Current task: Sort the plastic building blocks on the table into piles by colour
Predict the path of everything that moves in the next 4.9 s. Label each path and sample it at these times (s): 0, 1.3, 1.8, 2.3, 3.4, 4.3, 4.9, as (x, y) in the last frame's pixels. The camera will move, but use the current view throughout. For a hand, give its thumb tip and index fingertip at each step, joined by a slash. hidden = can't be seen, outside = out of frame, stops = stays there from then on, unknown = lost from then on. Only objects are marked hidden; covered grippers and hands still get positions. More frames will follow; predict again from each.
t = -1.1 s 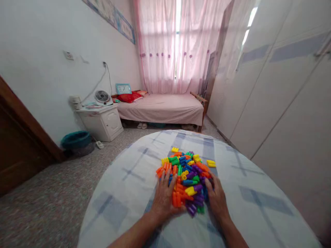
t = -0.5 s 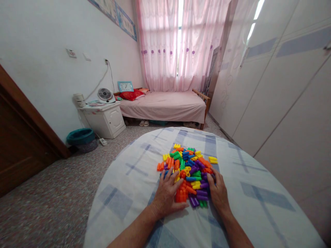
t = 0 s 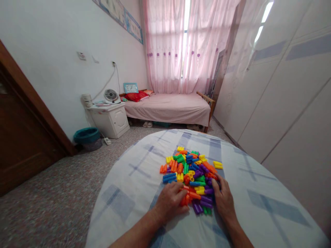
pair of orange blocks: (185, 199) hidden (142, 168) (144, 172) stops
orange three-prong block: (164, 168) (164, 168) (164, 168) (164, 168) (164, 168) (164, 168) (175, 167)
blue block: (170, 178) (170, 178) (170, 178) (172, 180) (168, 171) (168, 170) (160, 180)
left hand: (190, 208)/(188, 195) (162, 172)/(165, 169) (157, 171)/(160, 165) (174, 187)/(176, 178) (175, 185)/(174, 179) (170, 178)/(174, 173) (179, 172)/(178, 169)

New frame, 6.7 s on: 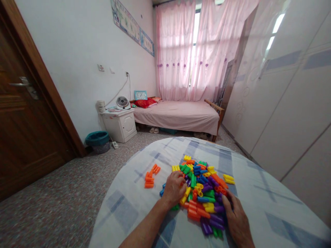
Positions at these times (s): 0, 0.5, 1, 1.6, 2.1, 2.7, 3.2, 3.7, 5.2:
orange block: (184, 178) (180, 179) (171, 169) (151, 169) (151, 169) (151, 169) (151, 169) (151, 169) hidden
small orange block: (194, 195) (194, 195) (194, 195) (194, 195) (194, 192) (165, 168) (154, 166) (156, 169) hidden
cluster of orange blocks: (198, 209) (198, 209) (198, 209) (198, 209) (198, 209) (198, 209) (198, 209) (197, 209) (154, 174)
left hand: (186, 184)/(188, 185) (182, 183)/(180, 175) (171, 172)/(171, 165) (167, 171)/(168, 167) (197, 199)/(196, 193) (163, 168)/(167, 163) (155, 165)/(155, 162) (195, 215)/(193, 204) (153, 169)/(152, 167)

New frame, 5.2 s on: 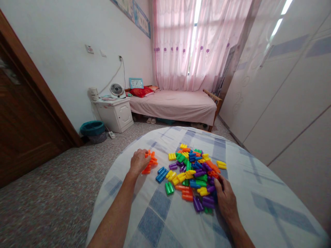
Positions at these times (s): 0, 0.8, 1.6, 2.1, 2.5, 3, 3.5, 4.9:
cluster of orange blocks: (150, 161) (158, 157) stops
bunch of orange blocks: (186, 194) (186, 194) (186, 194) (187, 194) (187, 196) (163, 165) hidden (151, 162)
blue block: (162, 174) (162, 174) (162, 174) (162, 174) (162, 174) (162, 174) (162, 174) (175, 182)
left hand: (149, 157)/(148, 154) (149, 162)/(148, 151) (167, 166)/(168, 166) (183, 193)/(183, 188) (183, 191)/(185, 190) (156, 167)/(159, 165) (162, 163)/(163, 161) (178, 171)/(179, 171)

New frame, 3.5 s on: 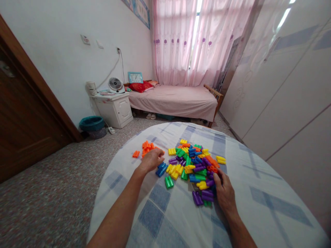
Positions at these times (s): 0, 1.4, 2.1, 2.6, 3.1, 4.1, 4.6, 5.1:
orange block: (212, 168) (212, 168) (193, 170) (142, 147) hidden hidden hidden hidden
blue block: (161, 169) (176, 177) (174, 176) stops
left hand: (162, 158)/(163, 156) (178, 166)/(179, 166) (189, 171)/(194, 169) (141, 149)/(143, 146) (154, 149)/(153, 143) (174, 164)/(178, 158) (175, 155)/(178, 152) unknown
right hand: (216, 173)/(216, 169) (217, 174)/(214, 168) (216, 174)/(209, 169) (213, 174)/(208, 170) (212, 174)/(207, 171) (212, 174)/(206, 171) (222, 174)/(216, 171) (219, 173)/(213, 171)

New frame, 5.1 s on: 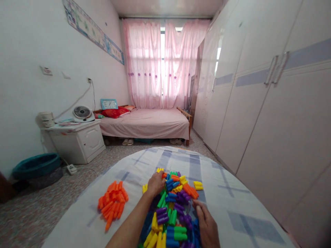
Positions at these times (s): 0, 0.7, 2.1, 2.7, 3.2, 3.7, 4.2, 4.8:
orange pronged block: (161, 180) (162, 185) (106, 192) (95, 194) (100, 195) (102, 193) hidden hidden

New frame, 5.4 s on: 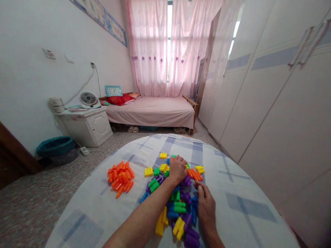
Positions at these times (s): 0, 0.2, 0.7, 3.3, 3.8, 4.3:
orange block: (194, 174) (196, 176) (196, 176) hidden (117, 171) (116, 169)
left hand: (186, 168)/(187, 167) (195, 178)/(196, 174) (196, 179)/(196, 174) unknown
right hand: (200, 187)/(195, 183) (212, 188)/(208, 182) (226, 189)/(228, 185) unknown

